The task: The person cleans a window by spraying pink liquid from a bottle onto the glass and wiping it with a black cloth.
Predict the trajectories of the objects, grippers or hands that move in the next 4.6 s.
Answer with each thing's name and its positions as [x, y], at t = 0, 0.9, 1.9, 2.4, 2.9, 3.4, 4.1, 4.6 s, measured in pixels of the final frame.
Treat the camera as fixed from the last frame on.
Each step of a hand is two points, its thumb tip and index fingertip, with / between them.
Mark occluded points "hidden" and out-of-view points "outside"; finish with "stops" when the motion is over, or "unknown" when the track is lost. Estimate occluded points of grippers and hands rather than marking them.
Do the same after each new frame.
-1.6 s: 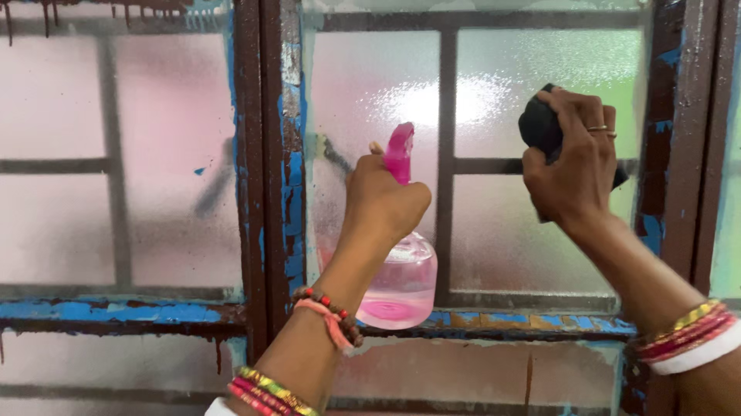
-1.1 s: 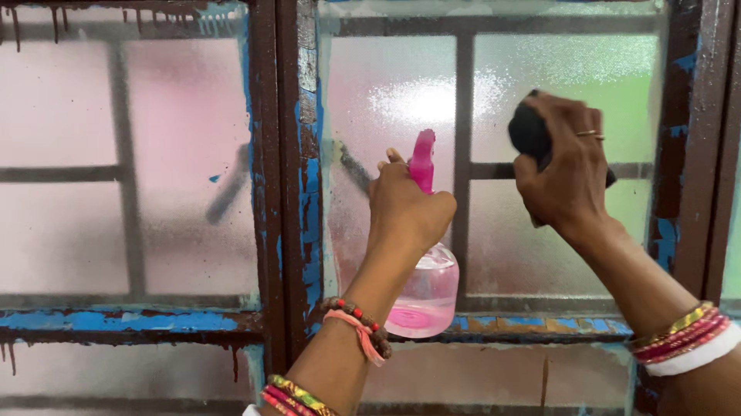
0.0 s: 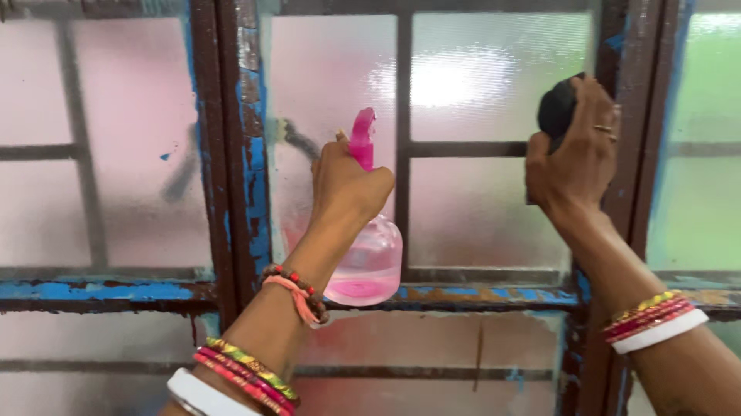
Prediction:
pink spray bottle: [369, 226] [443, 226] [438, 230] [439, 230] [438, 231] [440, 227] [382, 223] [385, 226]
black cloth: [560, 125] [519, 156] [551, 104] [567, 94] [529, 160] [575, 153] [541, 140] [500, 167]
left hand: [374, 174]/[368, 178] [451, 175]/[440, 176] [445, 180]/[436, 174] [444, 181]/[436, 177] [445, 183]/[438, 178] [451, 182]/[440, 173] [390, 181]/[386, 180] [392, 179]/[386, 177]
right hand: [552, 139]/[580, 85] [517, 177]/[498, 125] [535, 130]/[528, 72] [551, 123]/[546, 64] [532, 168]/[495, 143] [551, 173]/[576, 113] [530, 149]/[553, 90] [483, 198]/[461, 148]

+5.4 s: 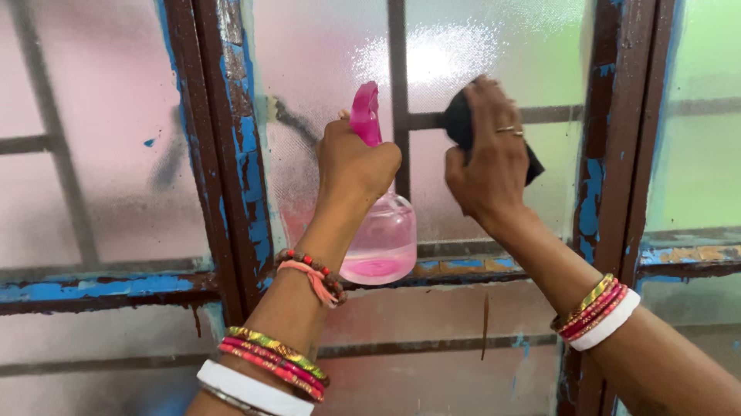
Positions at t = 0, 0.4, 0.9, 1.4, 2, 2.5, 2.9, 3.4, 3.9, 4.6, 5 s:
pink spray bottle: [381, 205] [379, 205] [284, 210] [293, 210] [291, 209] [292, 212] [293, 211] [289, 214] [332, 230] [408, 227] [408, 227]
black cloth: [477, 134] [518, 119] [517, 121] [423, 123] [455, 113] [381, 127] [462, 120] [468, 125] [528, 115] [561, 113] [556, 176]
left hand: [383, 153]/[378, 153] [380, 156]/[377, 158] [284, 159]/[278, 161] [291, 162]/[286, 165] [290, 164]/[286, 160] [293, 163]/[288, 166] [295, 165]/[289, 165] [292, 175]/[288, 171] [336, 184]/[332, 179] [410, 183]/[400, 180] [411, 181]/[404, 177]
right hand: [467, 140]/[484, 81] [504, 131]/[520, 71] [503, 132]/[521, 71] [413, 132]/[421, 70] [439, 122]/[441, 61] [373, 138]/[364, 78] [448, 121]/[483, 68] [458, 135]/[463, 74] [519, 125]/[541, 64] [549, 128]/[578, 64] [546, 188]/[566, 132]

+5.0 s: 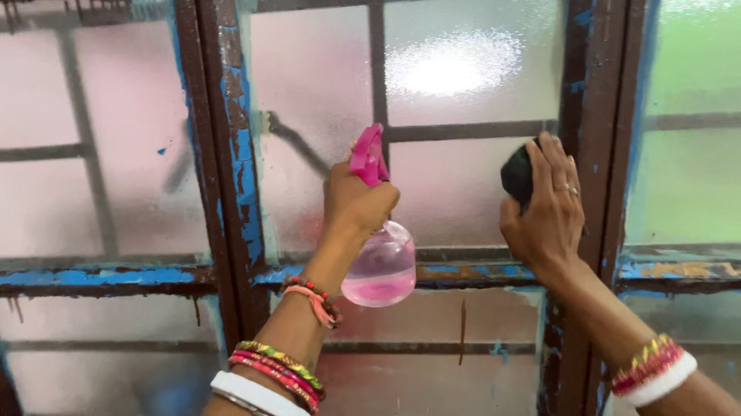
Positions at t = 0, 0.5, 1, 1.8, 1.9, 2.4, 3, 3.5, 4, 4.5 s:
black cloth: [528, 187] [467, 215] [465, 199] [459, 237] [464, 209] [458, 230] [447, 229] [534, 140] [534, 163] [528, 220]
right hand: [520, 198]/[535, 145] [465, 231]/[441, 182] [465, 214]/[433, 170] [469, 259]/[419, 238] [473, 233]/[419, 212] [474, 255]/[425, 228] [454, 255]/[407, 226] [517, 155]/[530, 100] [523, 176]/[528, 121] [515, 236]/[526, 180]

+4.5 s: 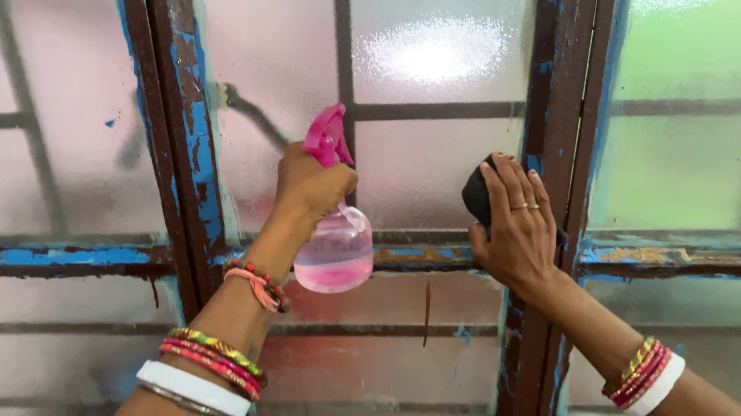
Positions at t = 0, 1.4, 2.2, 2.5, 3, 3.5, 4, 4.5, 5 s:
pink spray bottle: [336, 215] [335, 213] [337, 218] [340, 216] [339, 217] [340, 218] [345, 215] [400, 227] [297, 218]
black cloth: [493, 203] [431, 196] [429, 184] [411, 155] [447, 127] [425, 188] [480, 106] [478, 116] [472, 128]
left hand: [343, 181]/[338, 173] [344, 178]/[337, 174] [343, 176]/[337, 171] [344, 172]/[339, 171] [344, 175]/[339, 175] [342, 173]/[339, 173] [345, 170]/[339, 176] [405, 175]/[395, 154] [300, 164]/[293, 155]
right hand: [481, 220]/[492, 162] [427, 223]/[396, 172] [435, 209]/[388, 179] [404, 176]/[385, 123] [436, 154]/[413, 100] [433, 216]/[385, 176] [469, 121]/[475, 62] [467, 132]/[476, 72] [460, 142]/[471, 82]

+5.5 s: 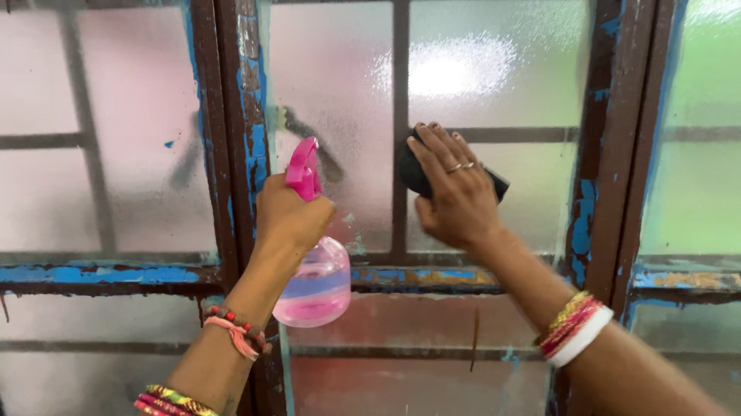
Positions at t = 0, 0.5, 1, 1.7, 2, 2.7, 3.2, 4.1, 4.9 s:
black cloth: [438, 172] [431, 159] [511, 163] [488, 154] [474, 156] [525, 162] [410, 148] [385, 155] [412, 140]
left hand: [321, 203]/[313, 202] [325, 211]/[316, 208] [321, 216]/[315, 213] [320, 217]/[312, 212] [323, 215]/[315, 212] [323, 214]/[315, 212] [323, 218]/[317, 212] [322, 215]/[318, 213] [317, 210]/[309, 210]
right hand: [429, 191]/[419, 137] [419, 170]/[423, 112] [494, 170]/[515, 114] [476, 165]/[482, 107] [460, 156]/[478, 102] [514, 167]/[539, 115] [403, 166]/[387, 111] [376, 178]/[359, 122] [404, 152]/[392, 95]

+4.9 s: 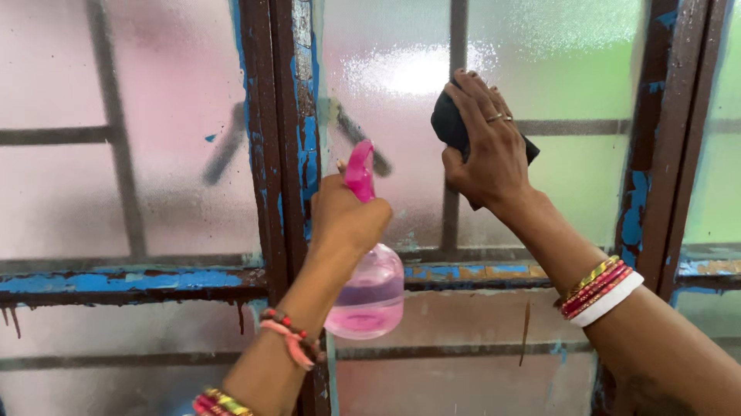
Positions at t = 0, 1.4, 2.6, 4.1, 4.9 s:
pink spray bottle: [367, 254] [319, 254] [321, 253] stops
black cloth: [468, 134] [429, 147] [417, 176] [520, 152] [517, 146]
left hand: [375, 207]/[365, 207] [328, 214]/[322, 210] [330, 210]/[324, 207] [332, 211]/[325, 207] [331, 210]/[325, 200]
right hand: [457, 146]/[450, 87] [430, 179]/[387, 134] [408, 203]/[372, 170] [506, 159]/[521, 107] [499, 152]/[512, 103]

